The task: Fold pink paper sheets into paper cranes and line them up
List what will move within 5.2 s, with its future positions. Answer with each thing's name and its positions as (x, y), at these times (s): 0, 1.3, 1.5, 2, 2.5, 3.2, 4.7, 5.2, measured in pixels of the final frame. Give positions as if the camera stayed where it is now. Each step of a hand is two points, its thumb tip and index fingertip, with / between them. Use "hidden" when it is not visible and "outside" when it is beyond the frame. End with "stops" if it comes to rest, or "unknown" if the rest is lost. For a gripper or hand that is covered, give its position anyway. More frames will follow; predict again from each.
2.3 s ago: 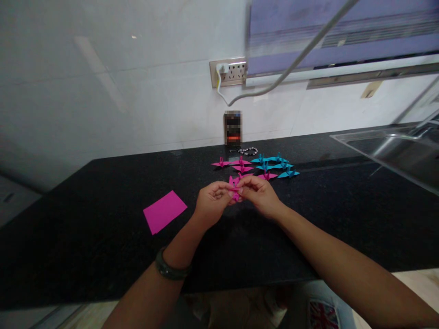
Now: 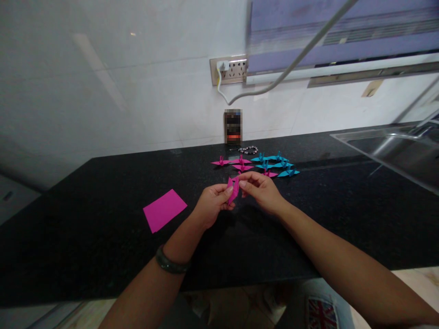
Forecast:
left hand: (234, 189)/(237, 192) (236, 191)/(237, 196) (236, 190)/(237, 193) (234, 188)/(234, 192) (232, 186)/(235, 187) (235, 188)/(228, 187) (233, 188)/(233, 200) (229, 184)/(232, 194)
right hand: (241, 184)/(237, 180) (241, 193)/(236, 194) (240, 194)/(236, 195) (241, 194)/(237, 196) (239, 188)/(237, 194) (240, 184)/(241, 188) (239, 191)/(239, 197) (240, 187)/(241, 194)

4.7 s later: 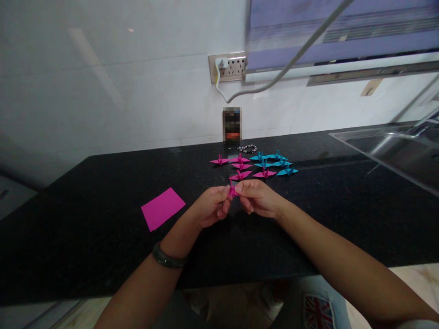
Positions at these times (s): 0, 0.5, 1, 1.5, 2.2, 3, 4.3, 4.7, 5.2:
pink paper crane: (233, 192) (232, 185) (233, 185) (235, 194) (233, 184) stops
left hand: (231, 187)/(231, 198) (227, 183)/(231, 193) (230, 184)/(234, 195) (235, 192)/(232, 203) (232, 187)/(231, 194) (227, 182)/(226, 191) (223, 178)/(224, 191) (221, 177)/(220, 189) (221, 178)/(220, 190)
right hand: (237, 190)/(237, 196) (238, 186)/(239, 193) (239, 185)/(239, 191) (239, 192)/(241, 197) (239, 186)/(242, 191) (240, 182)/(245, 190) (242, 181)/(246, 188) (243, 178)/(248, 186) (245, 176)/(251, 186)

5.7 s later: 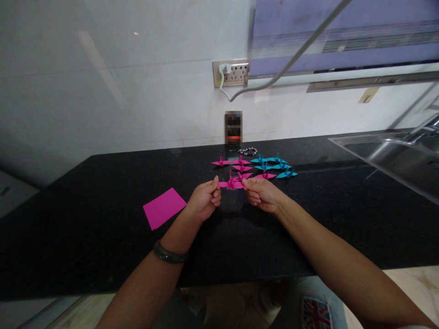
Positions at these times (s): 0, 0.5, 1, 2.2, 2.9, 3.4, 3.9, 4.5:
pink paper crane: (231, 184) (219, 192) (218, 192) (219, 171) stops
left hand: (220, 178)/(217, 190) (215, 182)/(204, 191) (213, 180)/(206, 189) (196, 175)/(201, 179) (198, 175)/(202, 179) (197, 170)/(201, 175) unknown
right hand: (243, 181)/(250, 190) (239, 180)/(235, 170) (226, 190)/(229, 193) (222, 165)/(226, 163) (218, 164)/(225, 162) (235, 192)/(241, 197) (232, 192)/(238, 200) (231, 193)/(238, 201)

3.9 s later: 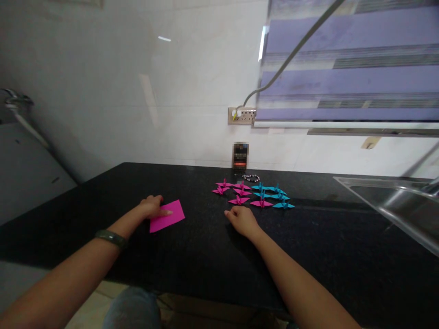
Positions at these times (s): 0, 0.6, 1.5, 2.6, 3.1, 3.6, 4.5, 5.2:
pink paper sheet: (169, 212) (172, 209) (234, 203) (229, 206) (230, 201) stops
right hand: (227, 212)/(232, 220) (226, 212)/(232, 221) (243, 194)/(241, 192) (235, 205)/(241, 207) (236, 200)/(237, 201) (237, 200)/(239, 203) (239, 198)/(237, 201) (239, 196)/(239, 202)

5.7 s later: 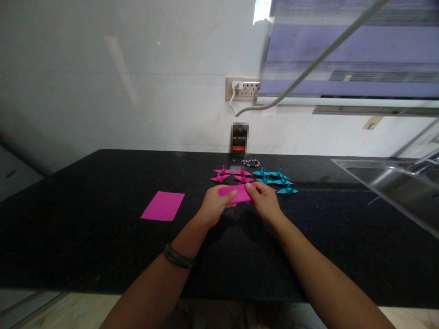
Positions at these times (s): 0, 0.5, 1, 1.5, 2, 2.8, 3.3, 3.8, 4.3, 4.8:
pink paper sheet: (238, 193) (238, 193) (239, 197) (238, 209) (240, 194) (236, 195) (238, 199) (237, 196) (236, 196) (235, 199)
left hand: (238, 192)/(236, 189) (234, 190)/(234, 181) (234, 191)/(237, 187) (238, 201)/(239, 202) (236, 193)/(235, 193) (233, 193)/(229, 176) (236, 197)/(240, 197) (228, 189)/(230, 182) (228, 192)/(229, 193) (230, 192)/(232, 195)
right hand: (248, 185)/(246, 193) (247, 186)/(246, 193) (245, 189)/(244, 194) (243, 194)/(241, 196) (237, 196)/(236, 193) (245, 193)/(244, 196) (242, 198)/(239, 199) (246, 194)/(243, 196) (246, 196)/(245, 198) (241, 198)/(237, 198)

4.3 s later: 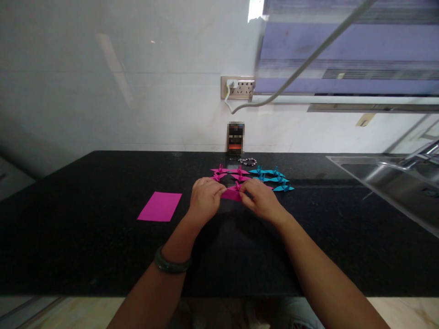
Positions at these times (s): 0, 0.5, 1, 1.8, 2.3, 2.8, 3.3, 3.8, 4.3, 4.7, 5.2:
pink paper sheet: (233, 195) (232, 198) (226, 195) (229, 200) (222, 191) (225, 195) (226, 189) (231, 188) (230, 190) stops
left hand: (224, 190)/(226, 192) (227, 191)/(229, 193) (223, 185)/(223, 185) (220, 180)/(221, 185) (220, 181)/(228, 178) (223, 185)/(231, 181) (224, 184)/(230, 180) (233, 187)/(236, 183) (235, 189)/(237, 187) stops
right hand: (243, 194)/(242, 196) (238, 196)/(233, 197) (239, 195)/(237, 202) (234, 194)/(237, 200) (237, 193)/(234, 189) (236, 200)/(228, 192) (233, 195)/(230, 196) (239, 189)/(239, 193) (241, 188)/(240, 192) stops

